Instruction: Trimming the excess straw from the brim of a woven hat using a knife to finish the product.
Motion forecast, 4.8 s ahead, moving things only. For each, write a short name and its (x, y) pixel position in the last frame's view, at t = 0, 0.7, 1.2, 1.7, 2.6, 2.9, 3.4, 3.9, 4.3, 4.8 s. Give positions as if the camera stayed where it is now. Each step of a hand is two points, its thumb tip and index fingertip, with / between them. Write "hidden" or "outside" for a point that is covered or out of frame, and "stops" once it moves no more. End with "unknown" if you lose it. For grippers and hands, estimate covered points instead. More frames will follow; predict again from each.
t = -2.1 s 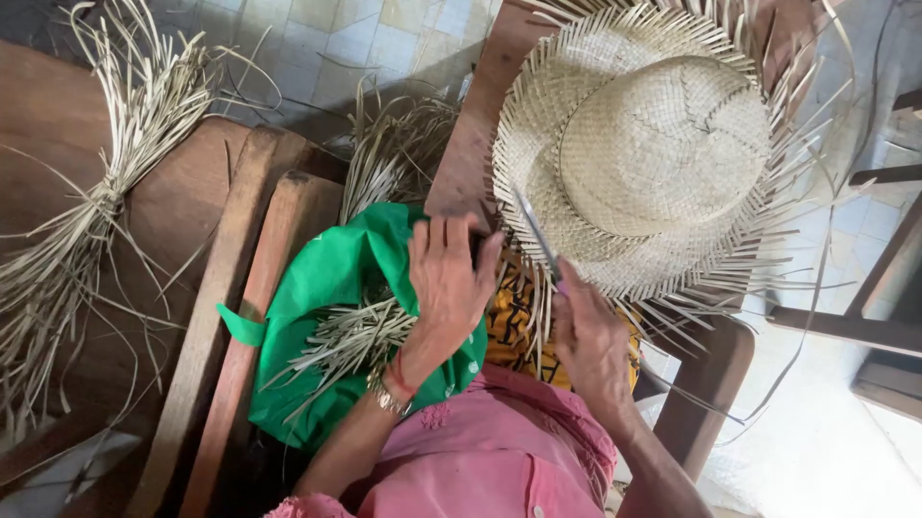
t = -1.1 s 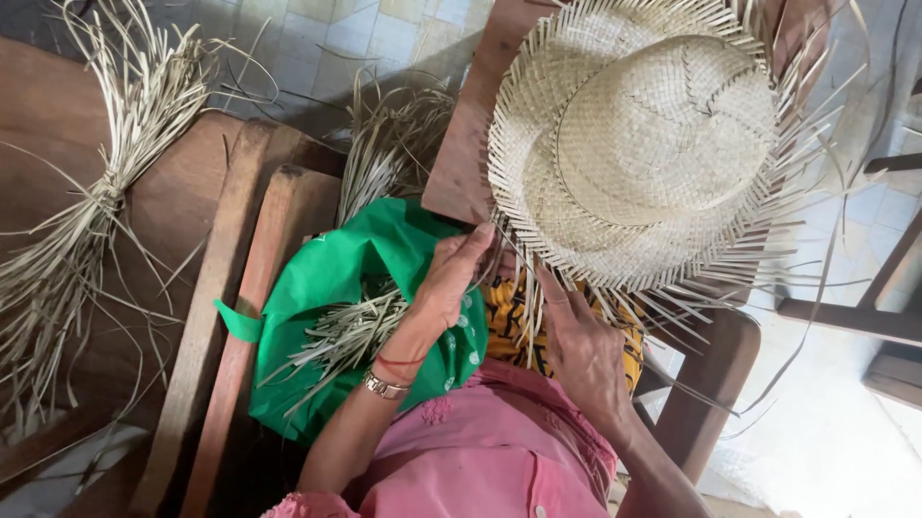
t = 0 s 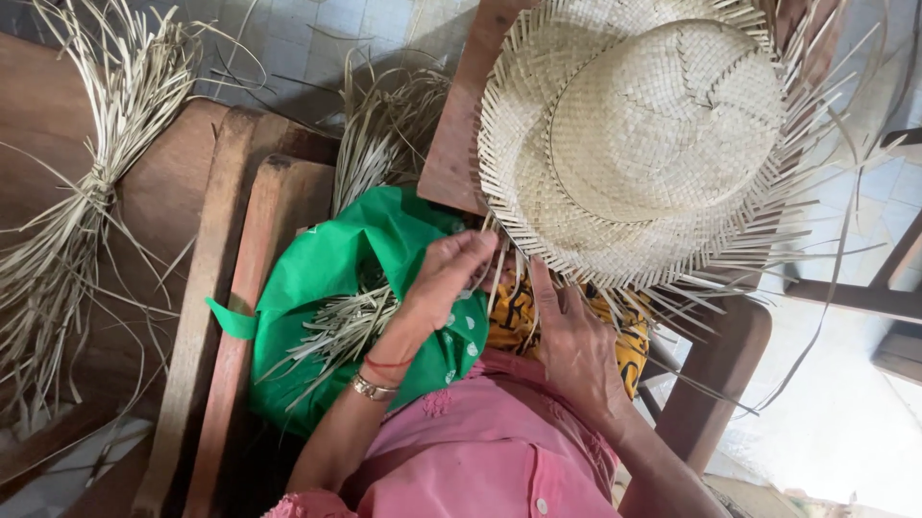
left hand: (490, 239)/(497, 248) (499, 238)/(509, 250) (504, 236)/(511, 247) (511, 243)/(508, 248) (497, 239)/(501, 245) (501, 240)/(507, 257) (494, 230)/(504, 257) (490, 231)/(506, 251) (491, 230)/(496, 251) (491, 222)/(492, 246)
right hand: (565, 309)/(538, 253) (560, 299)/(531, 246) (564, 305)/(539, 248) (565, 310)/(538, 255) (557, 302)/(528, 250) (558, 299)/(532, 247) (558, 296)/(531, 246) (557, 295)/(526, 247) stops

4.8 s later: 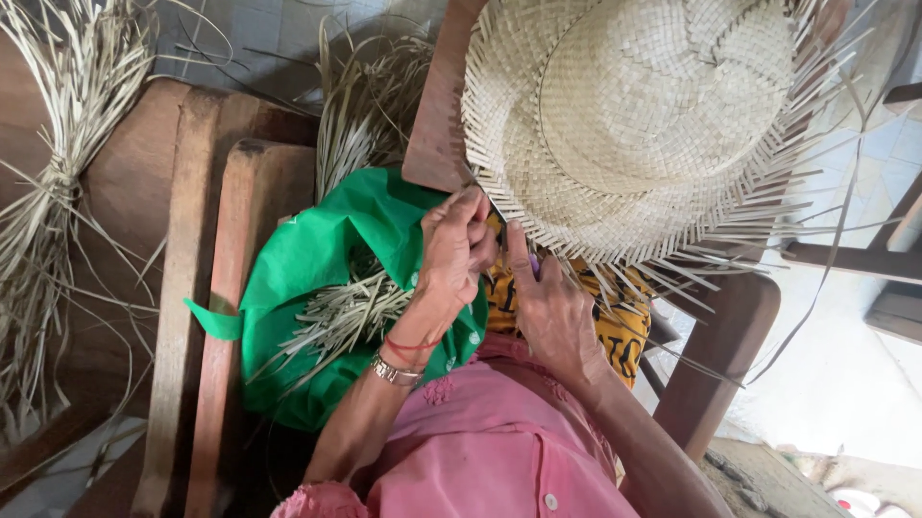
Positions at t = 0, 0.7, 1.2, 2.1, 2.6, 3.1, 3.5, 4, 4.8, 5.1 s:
knife with purple handle: (513, 230) (516, 224) (556, 239) (516, 235) (506, 223) (496, 216) (493, 215) (488, 210) stops
small bunch of straw ends: (474, 187) (428, 159) hidden hidden hidden hidden hidden hidden hidden hidden
small bunch of straw ends: hidden hidden (516, 247) (476, 218) (471, 206) (469, 194) stops
left hand: (481, 192)/(481, 218) (433, 168)/(431, 227) (481, 269)/(469, 227) (503, 219)/(506, 219) (494, 211)/(500, 218) (474, 199)/(488, 216) (472, 198)/(489, 221) (471, 205)/(487, 227) (475, 205)/(489, 227) (474, 202)/(489, 219)
right hand: (542, 268)/(514, 219) (550, 268)/(515, 216) (581, 298)/(583, 244) (543, 276)/(528, 227) (543, 266)/(516, 218) (535, 268)/(505, 216) (532, 270)/(500, 219) (523, 262)/(498, 209) stops

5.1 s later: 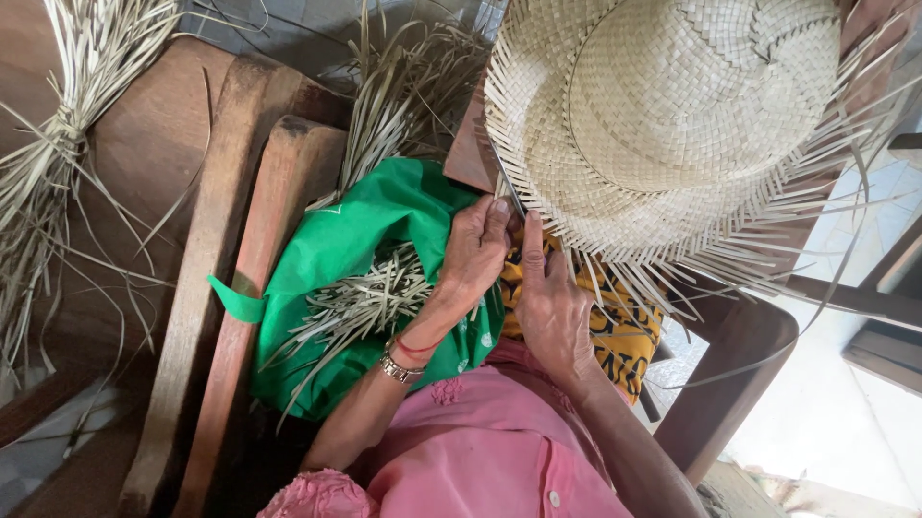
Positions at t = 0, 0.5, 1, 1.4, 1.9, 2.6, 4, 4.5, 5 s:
knife with purple handle: (520, 210) (518, 209) (520, 211) (511, 207) (508, 192) (503, 201) (525, 240) (574, 251) (605, 246)
small bunch of straw ends: (501, 191) (498, 191) (489, 169) (481, 189) (484, 190) (483, 188) (313, 288) (381, 283) hidden
left hand: (500, 201)/(513, 220) (501, 204)/(512, 229) (496, 168)/(499, 198) (484, 200)/(483, 227) (488, 208)/(487, 232) (488, 194)/(496, 213) (328, 299)/(339, 329) (380, 282)/(362, 257) (432, 307)/(428, 299)
right hand: (552, 267)/(537, 210) (550, 267)/(535, 210) (552, 265)/(533, 216) (552, 267)/(526, 213) (534, 259)/(516, 201) (534, 258)/(514, 206) (557, 293)/(549, 241) (597, 314)/(600, 267) (618, 309)/(626, 263)

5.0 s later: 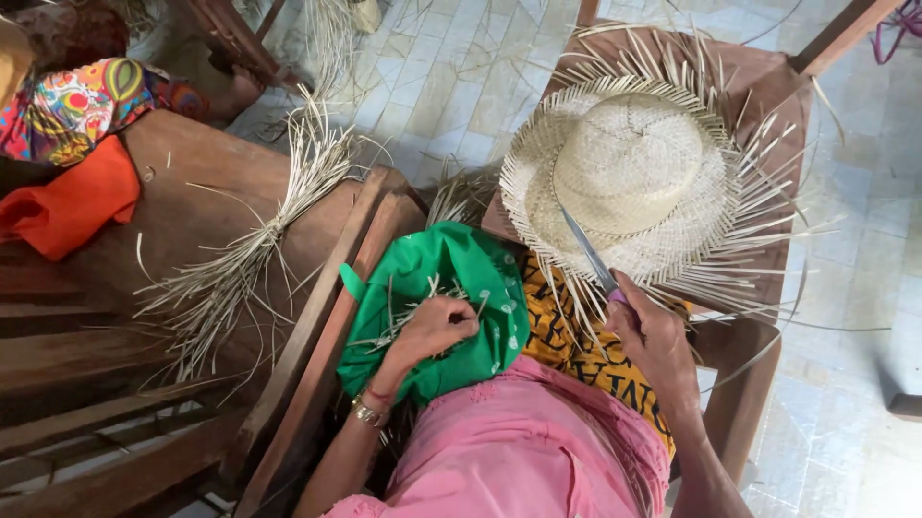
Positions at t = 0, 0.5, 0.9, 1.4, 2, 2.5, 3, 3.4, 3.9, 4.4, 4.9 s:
woven straw hat: (622, 178) (622, 178) (622, 178) (622, 178) (666, 169) (656, 178) stops
knife with purple handle: (596, 262) (600, 263) (604, 260) (614, 257) (638, 247) (628, 263) (621, 299) (618, 298) (621, 311) (595, 286) (593, 311)
long single straw strand: (473, 312) (390, 308) (247, 272) (205, 192) (205, 192) hidden hidden hidden hidden hidden hidden
left hand: (478, 326)/(477, 326) (411, 323)/(412, 323) (232, 258)/(227, 256) (400, 251)/(391, 211) (637, 198)/(616, 118) (567, 251)/(550, 256) (560, 261)/(561, 262) (550, 271)/(551, 277) stops
right hand: (616, 311)/(616, 276) (623, 311)/(618, 273) (623, 310)/(623, 273) (634, 305)/(634, 271) (649, 301)/(656, 274) (644, 311)/(648, 279) (642, 334)/(640, 315) (643, 332)/(639, 317) (651, 345)/(646, 316) (621, 320)/(616, 286) (618, 341)/(616, 316)

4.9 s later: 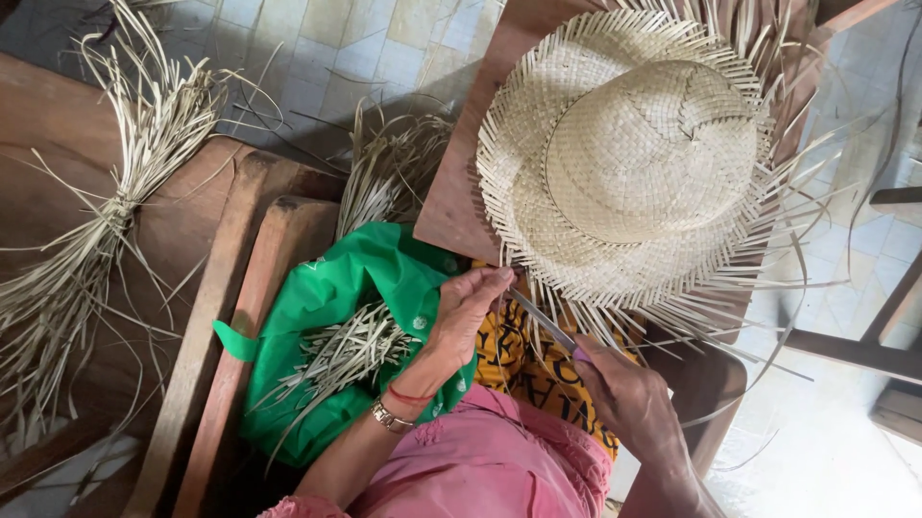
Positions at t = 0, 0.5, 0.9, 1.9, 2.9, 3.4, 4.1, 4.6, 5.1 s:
knife with purple handle: (552, 328) (580, 335) (554, 300) (542, 294) (663, 295) (639, 187) (639, 188) stops
left hand: (508, 274)/(512, 281) (509, 274)/(515, 279) (506, 277)/(511, 286) (513, 281)/(505, 283) (520, 285)/(508, 276) (529, 259)/(523, 239) (533, 251)/(527, 241) (530, 244)/(520, 249) (527, 247)/(510, 254)
right hand: (580, 368)/(578, 335) (604, 382)/(607, 344) (566, 337)/(566, 300) (578, 333)/(559, 295) (637, 295)/(638, 277) (645, 206)/(668, 166) (650, 207)/(665, 171) (658, 211)/(664, 174) (656, 214)/(663, 178)

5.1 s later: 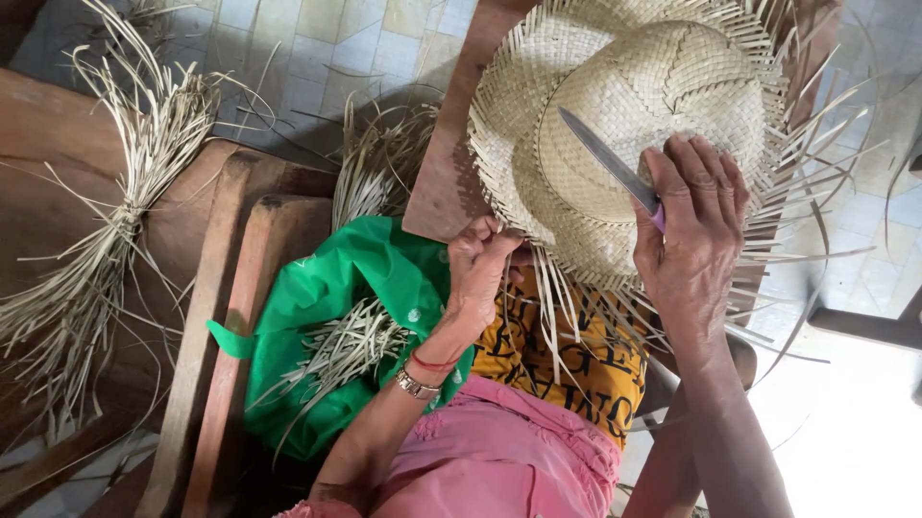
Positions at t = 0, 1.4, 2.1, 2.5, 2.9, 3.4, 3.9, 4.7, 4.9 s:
knife with purple handle: (622, 173) (619, 175) (621, 172) (576, 263) (531, 276) (527, 271) stops
left hand: (519, 235)/(501, 243) (499, 231)/(496, 224) (487, 246)/(494, 239) (516, 252)/(519, 263) (503, 263)/(518, 277) (503, 262)/(516, 279) (501, 261)/(517, 281) stops
right hand: (643, 193)/(651, 153) (648, 191)/(648, 151) (641, 192)/(650, 153) (606, 278)/(607, 249) (583, 323)/(543, 277) (577, 319)/(538, 269) (573, 319)/(536, 270) (566, 317)/(534, 265) (565, 317)/(532, 265)

